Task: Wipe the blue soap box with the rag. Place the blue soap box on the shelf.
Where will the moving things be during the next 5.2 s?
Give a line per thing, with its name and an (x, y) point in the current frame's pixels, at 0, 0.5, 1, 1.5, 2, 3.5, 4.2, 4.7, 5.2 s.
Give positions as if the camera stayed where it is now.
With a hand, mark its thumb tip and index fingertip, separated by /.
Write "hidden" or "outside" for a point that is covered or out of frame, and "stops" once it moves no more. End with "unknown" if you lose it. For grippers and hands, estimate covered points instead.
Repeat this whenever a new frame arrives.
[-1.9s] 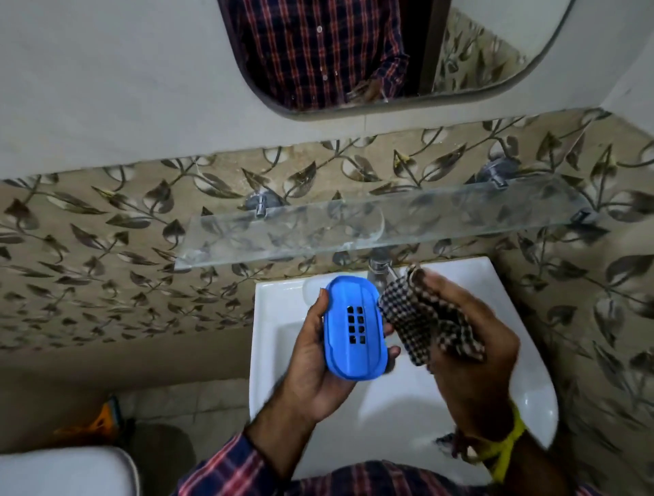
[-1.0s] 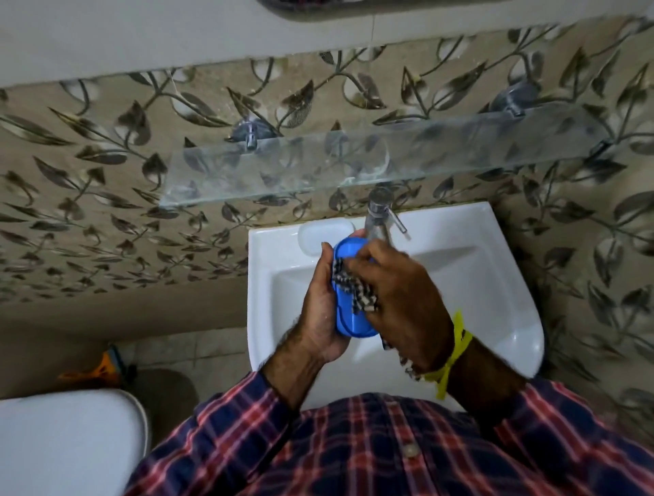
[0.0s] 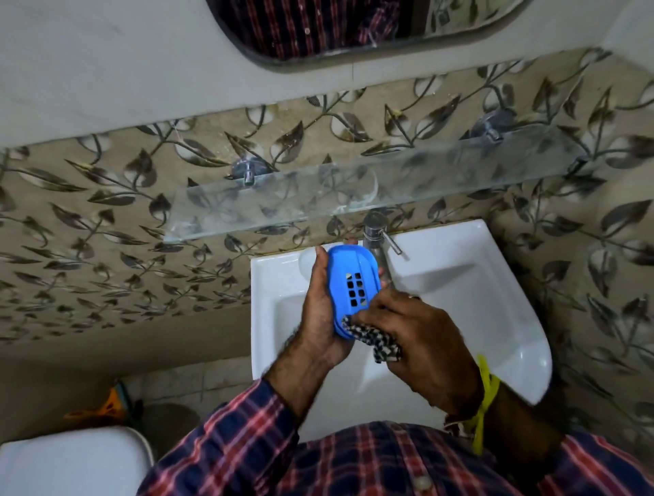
blue soap dish: (355, 290) (347, 284) (356, 293) (357, 301) (343, 290) (346, 321) (345, 199) (345, 181) (338, 182)
black and white checkered rag: (374, 339) (369, 315) (365, 284) (377, 280) (377, 304) (421, 323) (392, 301) (390, 305) (396, 312)
left hand: (322, 250)/(367, 257) (317, 247)/(366, 259) (331, 251)/(373, 263) (335, 257)/(361, 256) (316, 245)/(350, 243) (335, 292)/(359, 305) (375, 240)/(333, 140) (370, 204)/(336, 110) (331, 282)/(325, 265)
right hand: (387, 354)/(357, 325) (380, 325)/(356, 300) (372, 290)/(353, 266) (379, 286)/(373, 275) (377, 310)/(365, 298) (401, 295)/(404, 287) (390, 278)/(387, 268) (386, 281)/(382, 274) (390, 289)/(389, 283)

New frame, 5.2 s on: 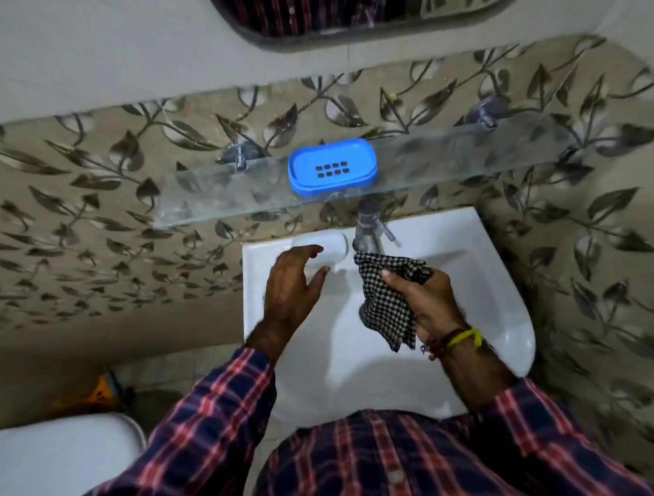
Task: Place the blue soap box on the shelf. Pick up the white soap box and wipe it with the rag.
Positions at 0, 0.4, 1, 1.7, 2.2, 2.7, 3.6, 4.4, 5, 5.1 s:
black and white checkered rag: (389, 298) (396, 291) (409, 302) (393, 305) (382, 311) (384, 305) (377, 316) (386, 311) (376, 303) (372, 307)
white soap box lid: (323, 246) (323, 246) (323, 271) (352, 292) (360, 298) (360, 284) (360, 281) (369, 287) (354, 279) (348, 276)
left hand: (325, 269)/(318, 252) (331, 278)/(297, 231) (323, 296)/(318, 254) (357, 288)/(343, 249) (352, 274)/(362, 255) (356, 257)/(366, 242) (353, 254)/(367, 241) (356, 271)/(371, 246) (336, 237)/(368, 235) (328, 235)/(361, 235)
right hand: (383, 275)/(383, 269) (390, 270)/(389, 263) (404, 278)/(403, 271) (384, 284)/(385, 273) (364, 270)/(357, 271) (366, 271)/(360, 261) (353, 294)/(347, 286) (368, 267)/(352, 262) (355, 267)/(346, 266) (347, 269)/(345, 277)

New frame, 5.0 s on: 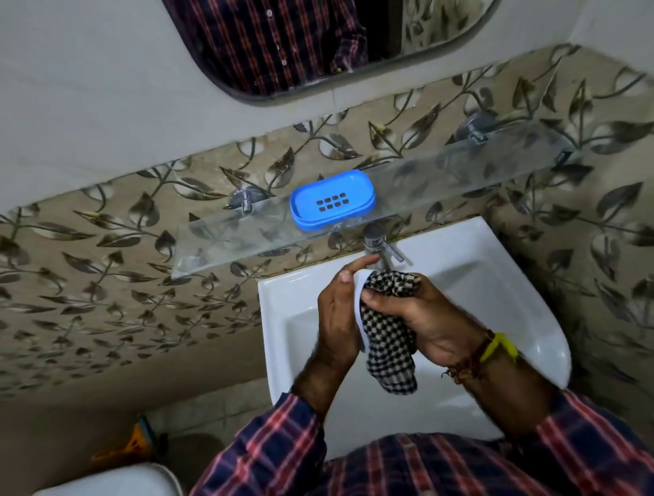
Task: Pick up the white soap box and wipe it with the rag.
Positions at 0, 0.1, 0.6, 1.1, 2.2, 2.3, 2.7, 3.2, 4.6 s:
black and white checkered rag: (389, 329) (385, 334) (393, 343) (395, 339) (384, 343) (382, 341) (391, 329) (386, 352) (363, 332)
white soap box lid: (363, 309) (357, 306) (361, 308) (364, 301) (355, 303) (354, 304) (363, 299) (355, 296) (355, 297)
left hand: (343, 268)/(374, 261) (334, 266)/(367, 262) (338, 275)/(370, 270) (340, 263)/(368, 259) (317, 263)/(363, 271) (319, 260)/(365, 272) (347, 266)/(367, 258) (322, 260)/(364, 270) (317, 263)/(363, 268)
right hand: (364, 296)/(356, 294) (356, 300)/(356, 306) (361, 316)/(360, 313) (363, 312)/(357, 313) (352, 333)/(348, 322) (352, 344)/(348, 321) (363, 307)/(367, 299) (354, 339)/(348, 327) (367, 332)/(357, 332)

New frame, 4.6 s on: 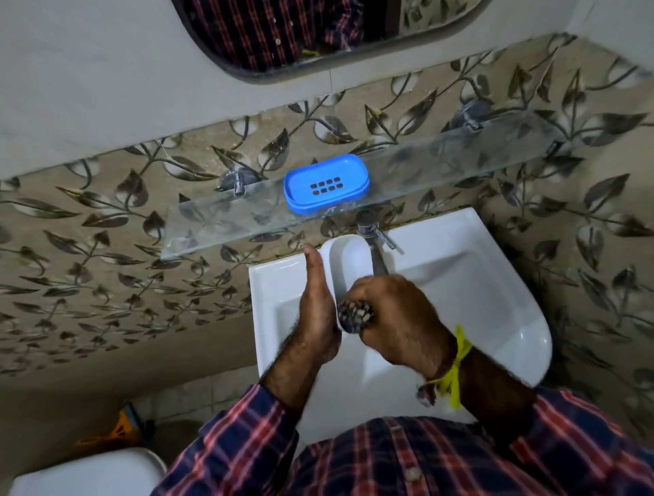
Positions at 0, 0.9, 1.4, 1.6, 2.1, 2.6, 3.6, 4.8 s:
black and white checkered rag: (355, 315) (360, 264) (361, 278) (357, 284) (361, 316) (362, 296) (355, 289) (373, 285)
white soap box lid: (347, 281) (350, 276) (352, 278) (349, 282) (341, 274) (340, 305) (340, 304) (328, 285)
left hand: (310, 247)/(355, 253) (314, 251)/(365, 242) (319, 246)/(366, 242) (312, 253)/(366, 250) (332, 241)/(345, 239) (333, 284)/(334, 283) (337, 289)/(332, 277) (322, 281)/(321, 278)
right hand: (358, 315)/(348, 315) (365, 262)/(363, 272) (367, 282)/(359, 281) (351, 283)/(342, 279) (366, 318)/(339, 314) (363, 292)/(331, 267) (352, 278)/(339, 256) (372, 273)/(357, 255)

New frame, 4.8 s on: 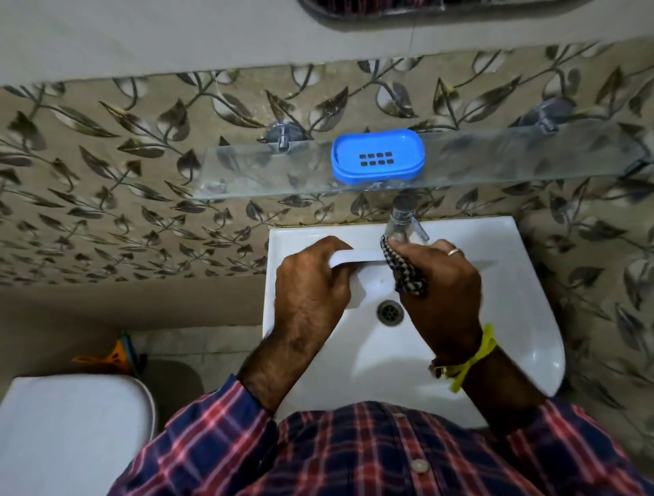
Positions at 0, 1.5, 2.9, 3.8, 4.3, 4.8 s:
black and white checkered rag: (406, 271) (394, 266) (392, 260) (393, 270) (401, 293) (387, 323)
white soap box lid: (360, 262) (355, 266) (358, 280) (372, 272) (373, 273) (355, 260)
left hand: (354, 256)/(354, 253) (352, 239)/(344, 236) (343, 243)/(374, 249) (357, 229)/(407, 243) (363, 227)/(401, 250) (326, 217)/(377, 233)
right hand: (407, 259)/(396, 237) (381, 252)/(383, 226) (383, 264)/(368, 226) (398, 274)/(374, 241) (406, 295)/(383, 263) (386, 305)/(368, 288)

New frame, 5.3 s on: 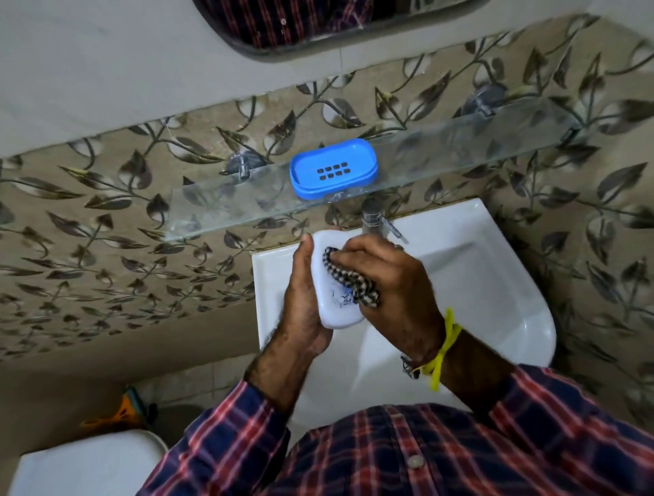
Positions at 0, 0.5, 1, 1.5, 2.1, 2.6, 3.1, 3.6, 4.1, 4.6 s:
black and white checkered rag: (355, 280) (367, 262) (350, 325) (367, 280) (391, 309) (413, 321) (434, 290) (474, 195) (427, 211) (436, 247)
white soap box lid: (338, 279) (352, 293) (320, 264) (329, 278) (289, 275) (329, 326) (357, 317) (376, 306) (362, 291) (345, 281)
left hand: (315, 243)/(363, 246) (330, 250)/(354, 256) (275, 230)/(335, 241) (314, 239)/(328, 240) (282, 242)/(270, 235) (316, 297)/(306, 294) (334, 302)/(356, 299) (370, 275)/(395, 284) (351, 264)/(374, 269) (336, 249)/(337, 243)
right hand: (360, 279)/(333, 254) (368, 271)/(349, 238) (351, 310)/(321, 294) (356, 265)/(346, 242) (382, 302)/(370, 281) (417, 307)/(414, 289) (440, 269)/(438, 261) (471, 199)/(466, 192) (439, 220)/(431, 208) (445, 232)/(443, 223)

